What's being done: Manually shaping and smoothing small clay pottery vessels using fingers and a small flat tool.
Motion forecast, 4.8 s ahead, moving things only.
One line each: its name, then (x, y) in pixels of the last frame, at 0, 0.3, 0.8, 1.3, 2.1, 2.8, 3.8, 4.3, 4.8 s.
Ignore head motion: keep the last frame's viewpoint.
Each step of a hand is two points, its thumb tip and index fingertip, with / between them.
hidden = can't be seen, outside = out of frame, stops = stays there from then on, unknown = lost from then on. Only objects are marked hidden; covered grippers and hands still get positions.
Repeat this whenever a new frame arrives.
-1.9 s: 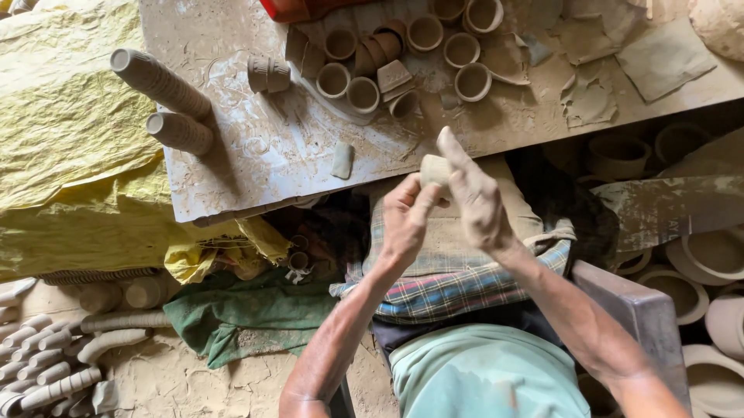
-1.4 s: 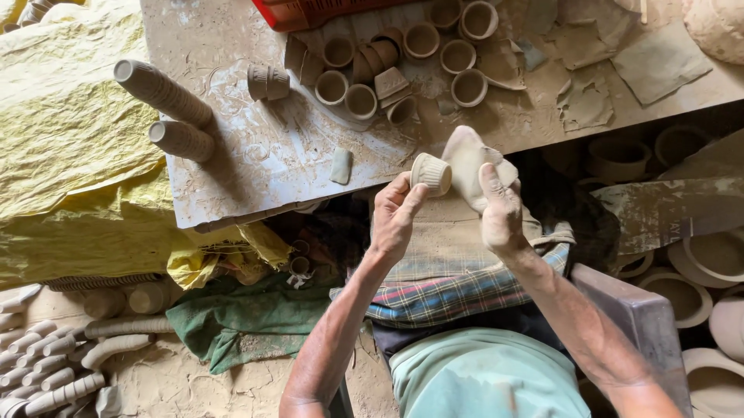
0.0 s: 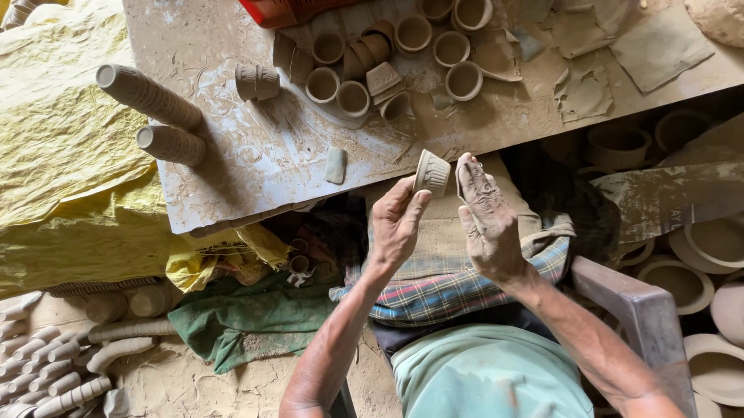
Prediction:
small patterned clay cup: (432, 173) (428, 173) (419, 166) (432, 170) (416, 172) (419, 166) (408, 170) (424, 158) (431, 158)
flat clay-coated sanding pad: (462, 183) (446, 192) (437, 185) (472, 177) (439, 198) (446, 177) (459, 175) (456, 180) (463, 178)
left hand: (429, 193)/(433, 177) (435, 196)/(435, 179) (433, 192)/(436, 176) (420, 183)/(432, 170) (424, 193)/(426, 172) (417, 185)/(417, 163) (384, 169)/(407, 160) (434, 190)/(445, 173) (438, 197)/(455, 184)
right hand: (464, 205)/(464, 166) (447, 200)/(449, 159) (448, 194)/(436, 161) (481, 177)/(465, 165) (453, 198)/(436, 161) (451, 193)/(440, 158) (476, 164)/(451, 151) (477, 160)/(444, 152) (481, 163)/(450, 147)

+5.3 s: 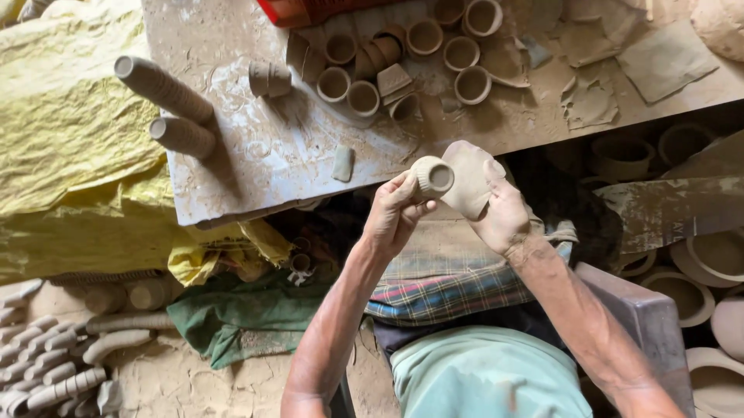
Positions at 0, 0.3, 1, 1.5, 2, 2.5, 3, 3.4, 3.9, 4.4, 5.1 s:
small patterned clay cup: (431, 178) (434, 174) (464, 191) (425, 174) (447, 175) (454, 185) (415, 174) (418, 190) (415, 191) (431, 213) (431, 217)
flat clay-coated sanding pad: (468, 179) (470, 179) (475, 171) (477, 179) (481, 184) (487, 187) (498, 176) (457, 199) (471, 194) (498, 171) (484, 210)
left hand: (412, 175)/(429, 168) (424, 185)/(437, 176) (456, 208)/(467, 200) (401, 167)/(421, 166) (450, 203)/(450, 187) (465, 214)/(439, 157) (401, 174)/(412, 157) (398, 171)/(428, 174) (397, 168)/(428, 177) (420, 180)/(454, 175) (429, 180)/(448, 200)
right hand: (493, 161)/(460, 152) (494, 162)/(461, 155) (498, 163)/(468, 153) (500, 169)/(476, 154) (506, 168)/(472, 158) (508, 172)/(473, 162) (514, 176)/(495, 160) (436, 232)/(420, 200) (468, 207)/(449, 174) (518, 172)/(503, 157) (531, 213)/(469, 192)

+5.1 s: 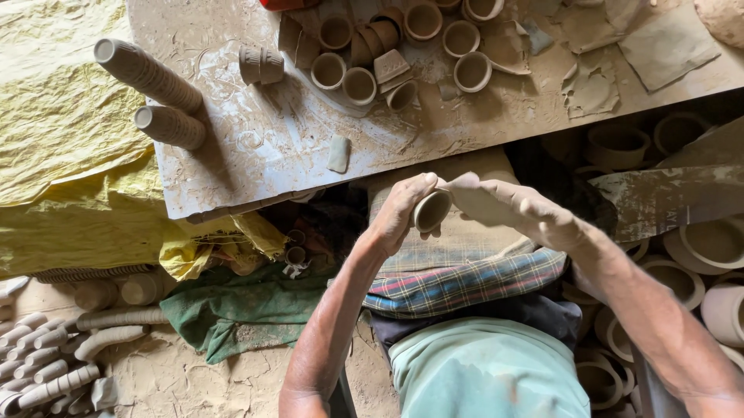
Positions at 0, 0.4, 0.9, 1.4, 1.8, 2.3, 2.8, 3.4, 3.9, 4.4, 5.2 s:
small patterned clay cup: (430, 210) (439, 216) (420, 196) (425, 195) (422, 196) (422, 193) (416, 193) (424, 183) (432, 190) (432, 169) (447, 149)
flat clay-coated sanding pad: (485, 202) (478, 212) (490, 204) (466, 204) (453, 209) (444, 207) (437, 212) (442, 193) (448, 214) (448, 180) (464, 182)
left hand: (428, 172)/(446, 192) (446, 183)/(446, 198) (410, 164)/(436, 167) (412, 167)/(436, 182) (416, 170)/(434, 185) (414, 170)/(426, 180) (403, 172)/(419, 178) (418, 166)/(429, 174) (425, 186)/(427, 171) (420, 151)/(431, 158) (435, 137)/(451, 140)
right hand: (533, 204)/(468, 183) (481, 218)/(458, 200) (495, 202)/(465, 176) (452, 226)/(428, 205) (445, 227)/(424, 204) (423, 234)/(411, 216) (424, 230)/(415, 223) (426, 214)/(418, 204) (442, 204)/(427, 209) (431, 204)/(426, 192) (455, 178)/(443, 162)

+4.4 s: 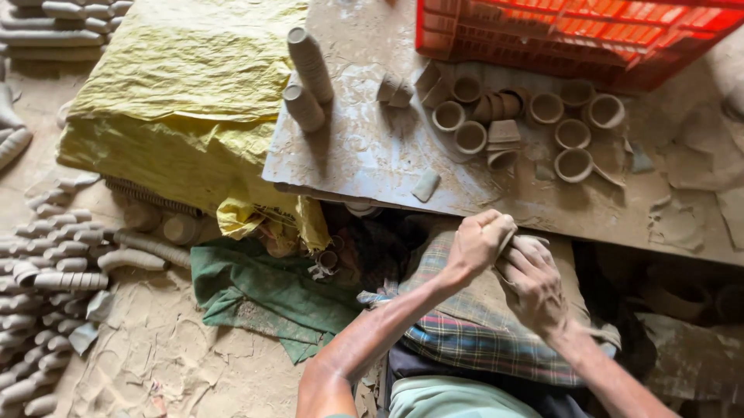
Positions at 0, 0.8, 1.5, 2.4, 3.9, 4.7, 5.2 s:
small patterned clay cup: (507, 238) (525, 228) (527, 233) (531, 229) (514, 234) (512, 242) (505, 227)
flat clay-coated sanding pad: (520, 253) (528, 263) (533, 269) (532, 266) (512, 267) (518, 267) (525, 237)
left hand: (504, 218)/(509, 230) (520, 214)/(531, 222) (525, 231)/(532, 223) (538, 232)/(542, 227) (516, 226)/(524, 227) (509, 222)/(521, 230) (507, 212)/(514, 213)
right hand: (496, 268)/(495, 256) (521, 256)/(514, 238) (525, 251)/(525, 236) (530, 251)/(526, 247) (510, 266)/(498, 265) (503, 275)/(495, 262) (503, 247)/(502, 245)

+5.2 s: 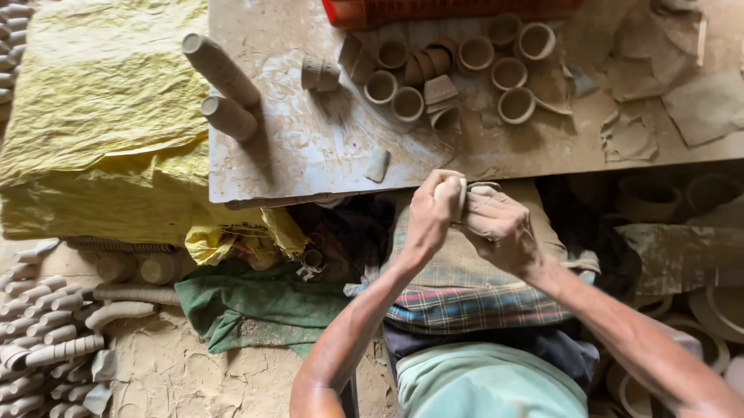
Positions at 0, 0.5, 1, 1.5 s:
small patterned clay cup: (458, 197) (468, 211) (470, 223) (473, 216)
flat clay-coated sanding pad: (479, 203) (476, 244) (483, 246) (482, 247)
left hand: (456, 182)/(464, 181) (461, 196)/(473, 198) (469, 211)/(476, 199) (462, 195)/(470, 197)
right hand: (459, 218)/(459, 216) (474, 232)/(467, 244) (482, 228)/(464, 233) (468, 243)/(456, 238)

